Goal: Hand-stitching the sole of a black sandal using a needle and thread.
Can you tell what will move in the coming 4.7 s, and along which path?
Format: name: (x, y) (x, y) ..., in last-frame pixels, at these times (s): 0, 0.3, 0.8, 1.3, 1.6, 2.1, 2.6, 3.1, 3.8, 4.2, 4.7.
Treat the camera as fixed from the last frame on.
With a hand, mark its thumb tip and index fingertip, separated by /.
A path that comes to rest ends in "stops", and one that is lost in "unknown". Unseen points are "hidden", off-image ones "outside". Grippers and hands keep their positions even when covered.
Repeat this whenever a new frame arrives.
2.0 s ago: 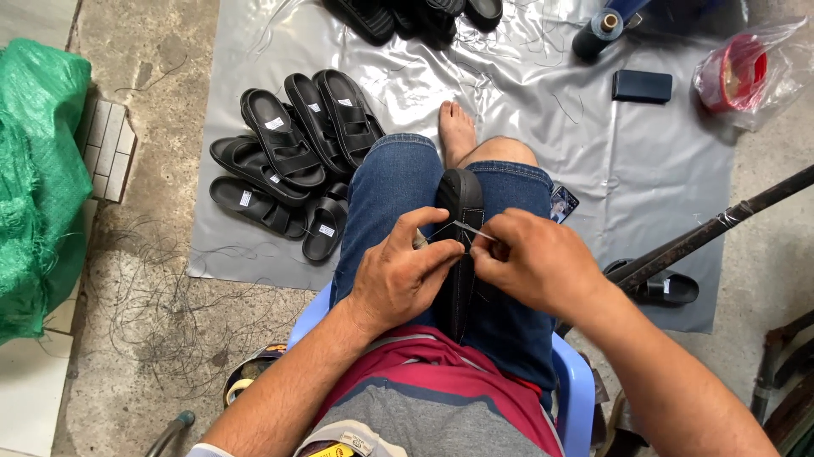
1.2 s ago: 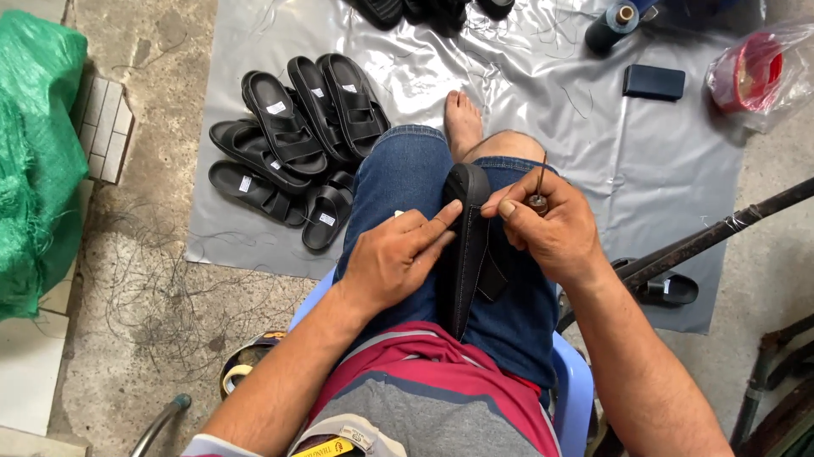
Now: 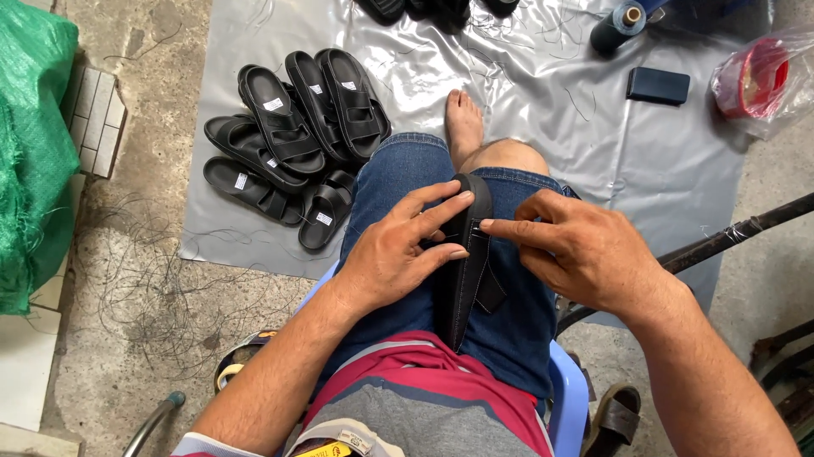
black sandal: (467, 258) (469, 258) (461, 260) (459, 259) (460, 258) (457, 260) (447, 260) (464, 262) stops
thin stitching thread: (476, 234) hidden hidden hidden hidden hidden (440, 246) (448, 237) (457, 226) (459, 221) (473, 224)
left hand: (460, 254)/(469, 199) (466, 253)/(472, 201) (472, 253)/(474, 202) (467, 256)/(472, 205) (466, 256)/(469, 206) (467, 253)/(466, 200) (423, 269)/(425, 271) (433, 256)/(489, 204) (457, 240)/(448, 182) (459, 238)/(441, 181) (444, 244)/(488, 204)
right hand: (528, 246)/(484, 224) (511, 250)/(485, 224) (520, 236)/(487, 226) (519, 245)/(485, 229) (524, 247)/(483, 230) (498, 230)/(484, 221) (512, 240)/(483, 225) (519, 255)/(490, 221) (503, 239)/(477, 224) (489, 226)/(483, 217) (525, 258)/(486, 220)

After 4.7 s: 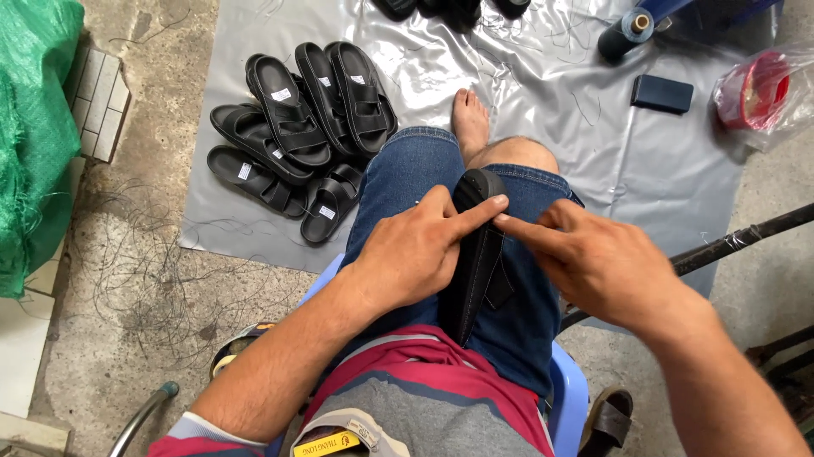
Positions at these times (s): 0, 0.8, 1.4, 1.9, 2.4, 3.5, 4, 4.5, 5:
stitching awl needle: (497, 222) (552, 214) (543, 237) (521, 240) (516, 226) (522, 227) (547, 238) (534, 231) (532, 233)
thin stitching thread: (487, 218) (512, 224) (496, 227) (493, 230) (490, 233) (466, 226) (421, 221) (476, 228) (487, 219)
left hand: (456, 238)/(502, 200) (496, 229)/(502, 218) (486, 219)/(495, 209) (485, 250)/(488, 246) (476, 247)/(485, 222) (448, 239)/(454, 198) (344, 189)/(333, 156) (389, 288)/(424, 307) (458, 234)/(475, 199)
right hand: (536, 255)/(497, 216) (589, 254)/(552, 207) (515, 236)/(508, 229) (508, 248)/(514, 234) (507, 230)/(512, 220) (506, 223)/(509, 219) (514, 245)/(519, 218) (515, 236)/(517, 230) (508, 231)/(504, 228)

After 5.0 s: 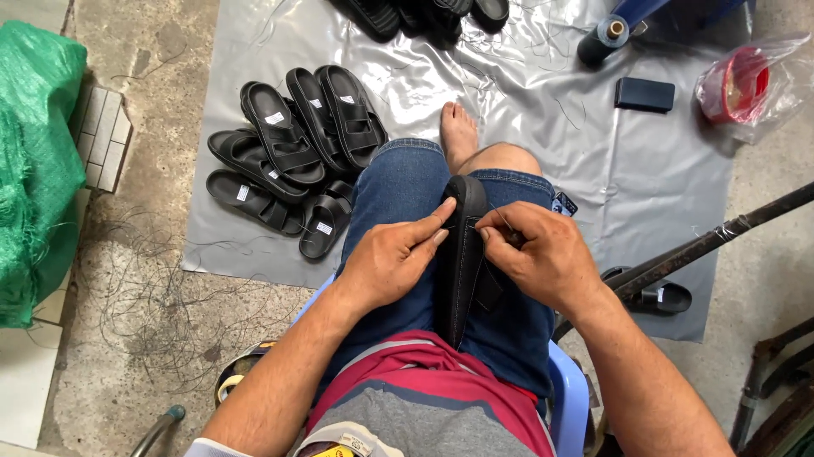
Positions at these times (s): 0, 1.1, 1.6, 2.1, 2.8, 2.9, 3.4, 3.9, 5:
stitching awl needle: (511, 232) (477, 220) (488, 224) (483, 222) (483, 218) (481, 217) (483, 216) (516, 216) (502, 218)
thin stitching thread: (468, 222) hidden hidden (483, 236) (447, 234) (454, 228) (478, 226) (502, 223) (448, 228)
left hand: (441, 238)/(455, 203) (458, 245)/(465, 189) (477, 245)/(479, 193) (476, 240)/(472, 183) (415, 258)/(422, 257) (440, 244)/(450, 234) (431, 228)/(479, 193) (489, 242)/(494, 221) (402, 281)/(418, 290)
right hand: (488, 232)/(484, 229) (520, 235)/(479, 216) (523, 236)/(488, 220) (492, 226)/(481, 214) (496, 228)/(483, 216) (493, 232)/(479, 215) (511, 249)/(483, 216) (560, 249)/(519, 207) (484, 211)/(478, 206)

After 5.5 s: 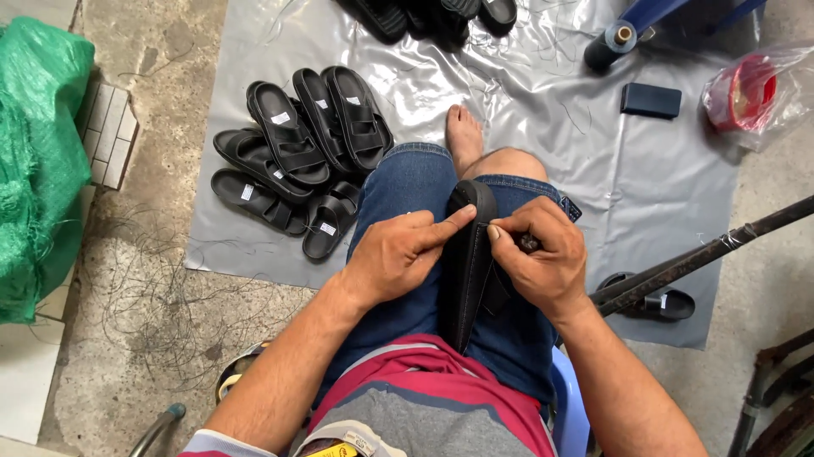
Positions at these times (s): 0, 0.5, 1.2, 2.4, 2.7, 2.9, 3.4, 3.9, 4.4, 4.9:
stitching awl needle: (525, 241) (505, 216) (491, 223) (493, 222) (495, 223) (494, 222) (533, 199) (551, 234) (505, 235) (495, 245)
thin stitching thread: (483, 225) (437, 228) (482, 226) (459, 225) (457, 236) (471, 224) (495, 221) (514, 226) (482, 230) (473, 234)
left hand: (443, 237)/(470, 209) (373, 201)/(374, 178) (464, 246)/(469, 192) (458, 232)/(461, 198) (432, 265)/(442, 258) (452, 233)/(463, 221) (460, 233)/(491, 198) (488, 225)/(496, 219) (469, 252)/(476, 246) (451, 241)/(463, 207)
right hand: (494, 224)/(494, 222) (540, 241)/(507, 214) (535, 233)/(489, 214) (505, 231)/(496, 215) (510, 232)/(496, 221) (507, 236)/(495, 219) (568, 236)/(532, 193) (517, 250)/(513, 188) (495, 239)/(500, 229) (489, 238)/(490, 232)

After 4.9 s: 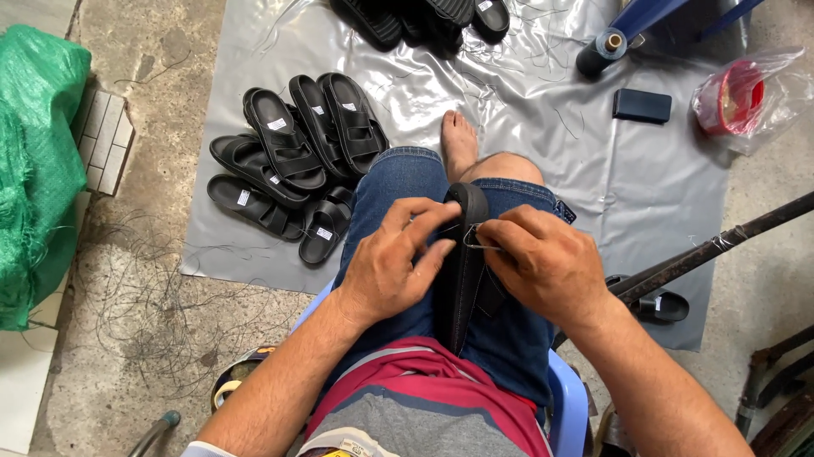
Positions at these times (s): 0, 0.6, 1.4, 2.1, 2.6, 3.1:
stitching awl needle: (490, 248) (493, 222) (495, 237) (506, 238) (487, 230) (486, 232)
thin stitching thread: (468, 236) (443, 239) (478, 231) (414, 225) (480, 233) hidden
left hand: (446, 243)/(458, 210) (355, 285)/(378, 306) (450, 230)/(460, 208) (334, 202)/(329, 211) (465, 257)/(470, 196) (468, 258)/(473, 203)
right hand: (483, 240)/(484, 234) (479, 224)/(481, 219) (496, 222)/(500, 228) (535, 265)/(508, 232) (525, 251)/(489, 226) (517, 250)/(486, 230)

